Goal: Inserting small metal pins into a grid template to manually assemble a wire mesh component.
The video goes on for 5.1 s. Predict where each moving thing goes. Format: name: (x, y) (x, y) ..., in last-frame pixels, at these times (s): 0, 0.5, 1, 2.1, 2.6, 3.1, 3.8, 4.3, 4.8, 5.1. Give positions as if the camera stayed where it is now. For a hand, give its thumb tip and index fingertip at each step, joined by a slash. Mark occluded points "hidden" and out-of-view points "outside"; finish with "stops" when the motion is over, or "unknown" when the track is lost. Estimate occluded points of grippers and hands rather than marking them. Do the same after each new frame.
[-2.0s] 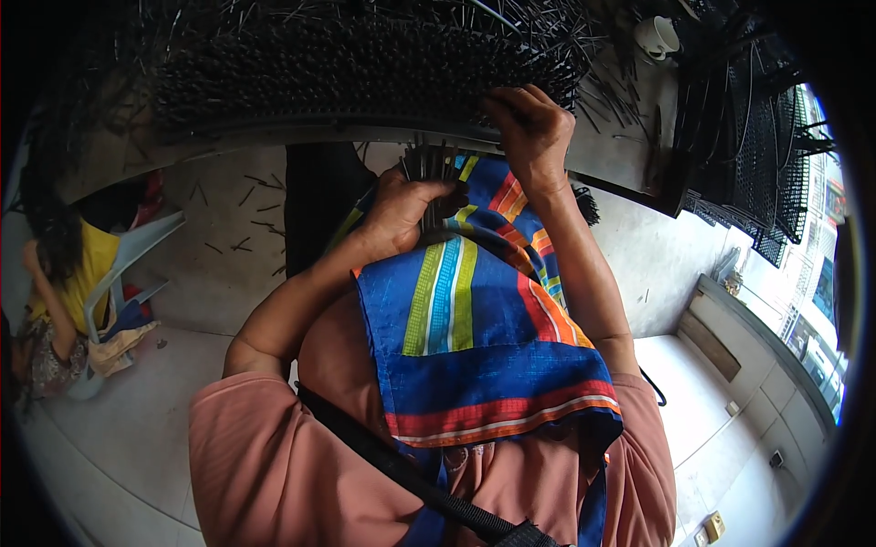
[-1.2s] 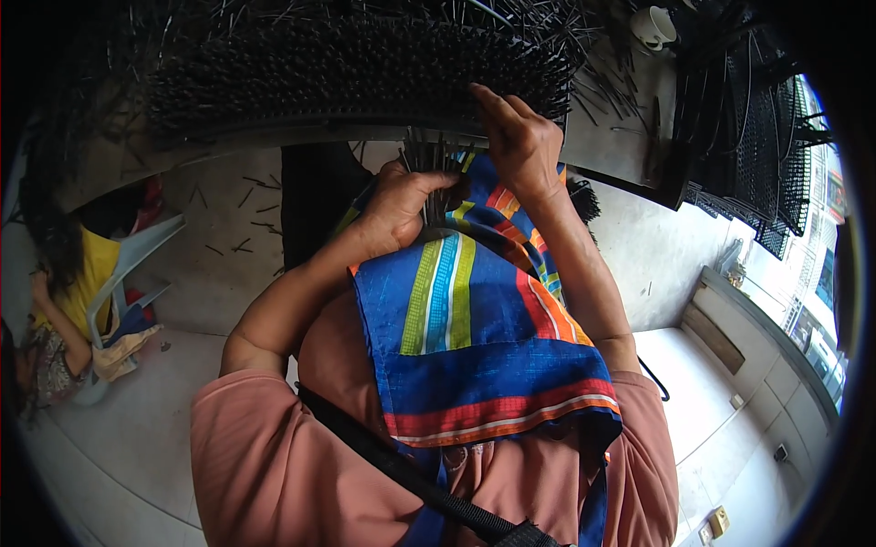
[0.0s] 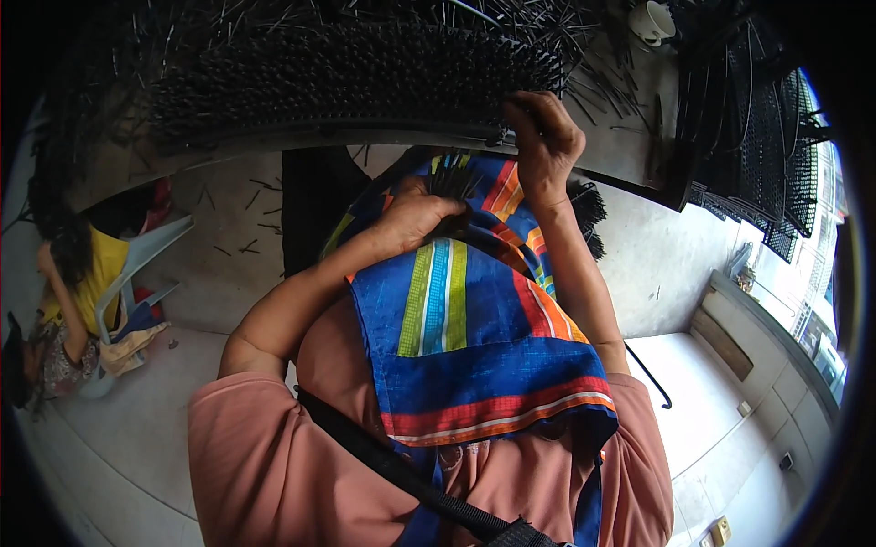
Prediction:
bundle of thin dark metal pins: (449, 183) (435, 164) (434, 163) (437, 164) (447, 169) (440, 164) (451, 159) (447, 155) (463, 172) (455, 165)
left hand: (463, 206)/(466, 198) (456, 179)/(460, 176) (452, 179)/(454, 169) (459, 182)/(461, 164) (473, 186)/(476, 168) (459, 180)/(462, 170) (471, 176)/(471, 167) (470, 173)/(470, 158) (485, 195)/(491, 176) (483, 178)/(483, 160)
right hand: (513, 107)/(514, 100) (501, 113)/(501, 104) (485, 102)/(486, 91) (492, 117)/(481, 95) (474, 158)/(476, 159) (526, 111)/(531, 106) (495, 111)/(499, 102) (495, 135)/(500, 127) (497, 161)/(498, 165) (524, 152)/(524, 156)

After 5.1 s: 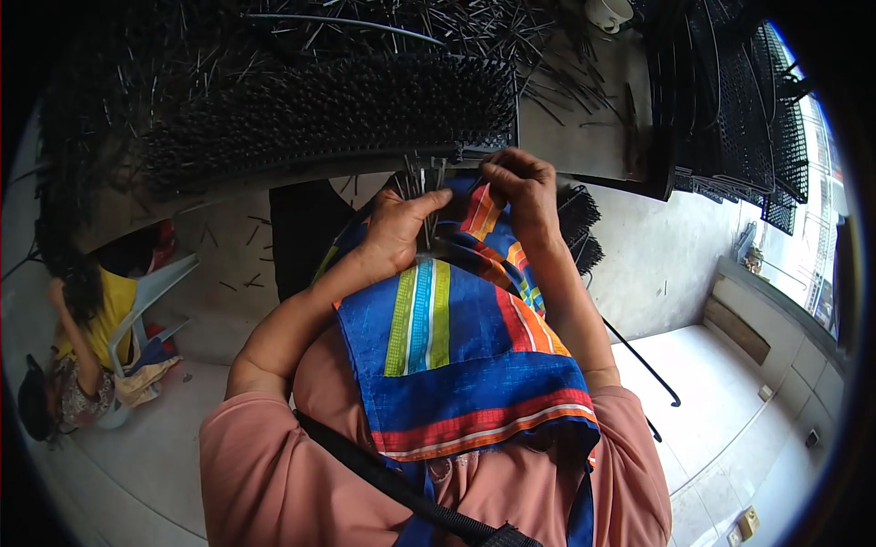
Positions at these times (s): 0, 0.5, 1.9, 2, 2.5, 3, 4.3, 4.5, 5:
left hand: (451, 195)/(450, 178) (448, 206)/(452, 200) (454, 194)/(457, 186) stops
right hand: (488, 164)/(489, 169) (494, 130)/(497, 122) (487, 129)/(486, 115) (487, 129)/(484, 114) (490, 134)/(482, 117) (489, 135)/(480, 120) (484, 126)/(488, 117) (489, 131)/(498, 124) (489, 131)/(502, 131)

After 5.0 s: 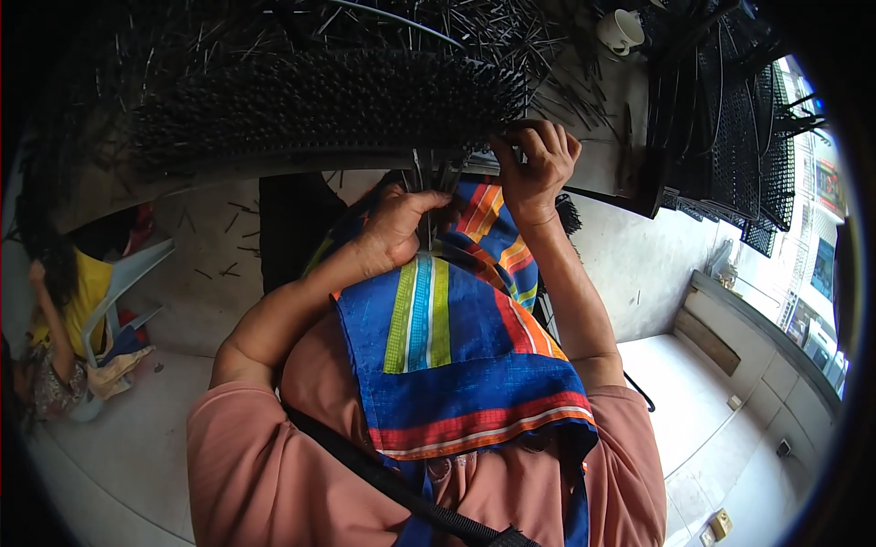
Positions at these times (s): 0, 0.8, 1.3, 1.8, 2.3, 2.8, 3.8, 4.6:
bundle of thin dark metal pins: (431, 182) (427, 182) (444, 191) (445, 190) (437, 189) (436, 192) (451, 186) (451, 192)
left hand: (447, 197)/(452, 191) (445, 199)/(449, 193) (465, 210)/(469, 195) (466, 207)/(471, 198) (453, 201)/(457, 195) (456, 205)/(457, 196) (473, 198)/(476, 190) (470, 207)/(475, 198)
right hand: (496, 139)/(510, 141) (494, 155)/(505, 151) (472, 191)/(477, 194) (470, 192)/(472, 195) (524, 142)/(528, 137) (509, 144)/(514, 136) (505, 141)/(507, 130) (508, 144)/(509, 139)

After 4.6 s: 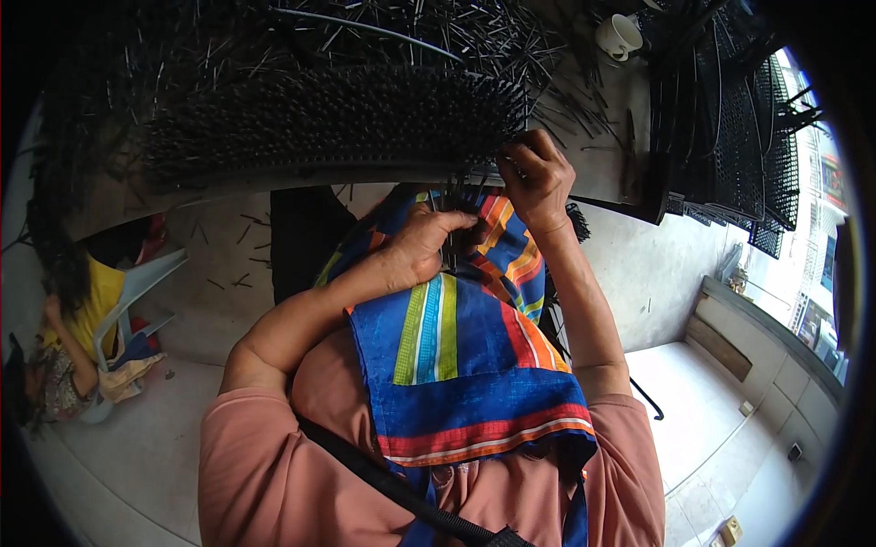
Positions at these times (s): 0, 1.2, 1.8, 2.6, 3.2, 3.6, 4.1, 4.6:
small pinch of dark metal pins: hidden (489, 192) (534, 153) (526, 152) (522, 151) hidden hidden hidden
left hand: (473, 218)/(479, 210) (475, 222)/(482, 212) (459, 237)/(462, 229) (465, 225)/(467, 215) (466, 217)/(469, 213) (466, 210)/(469, 206) (477, 217)/(484, 206) (468, 213)/(474, 205)
right hand: (509, 155)/(510, 150) (480, 204)/(484, 207) (548, 155)/(551, 151) (543, 155)/(546, 150) (526, 159)/(531, 153) (532, 160)/(537, 155) (489, 202)/(489, 200) (486, 191)/(484, 193)

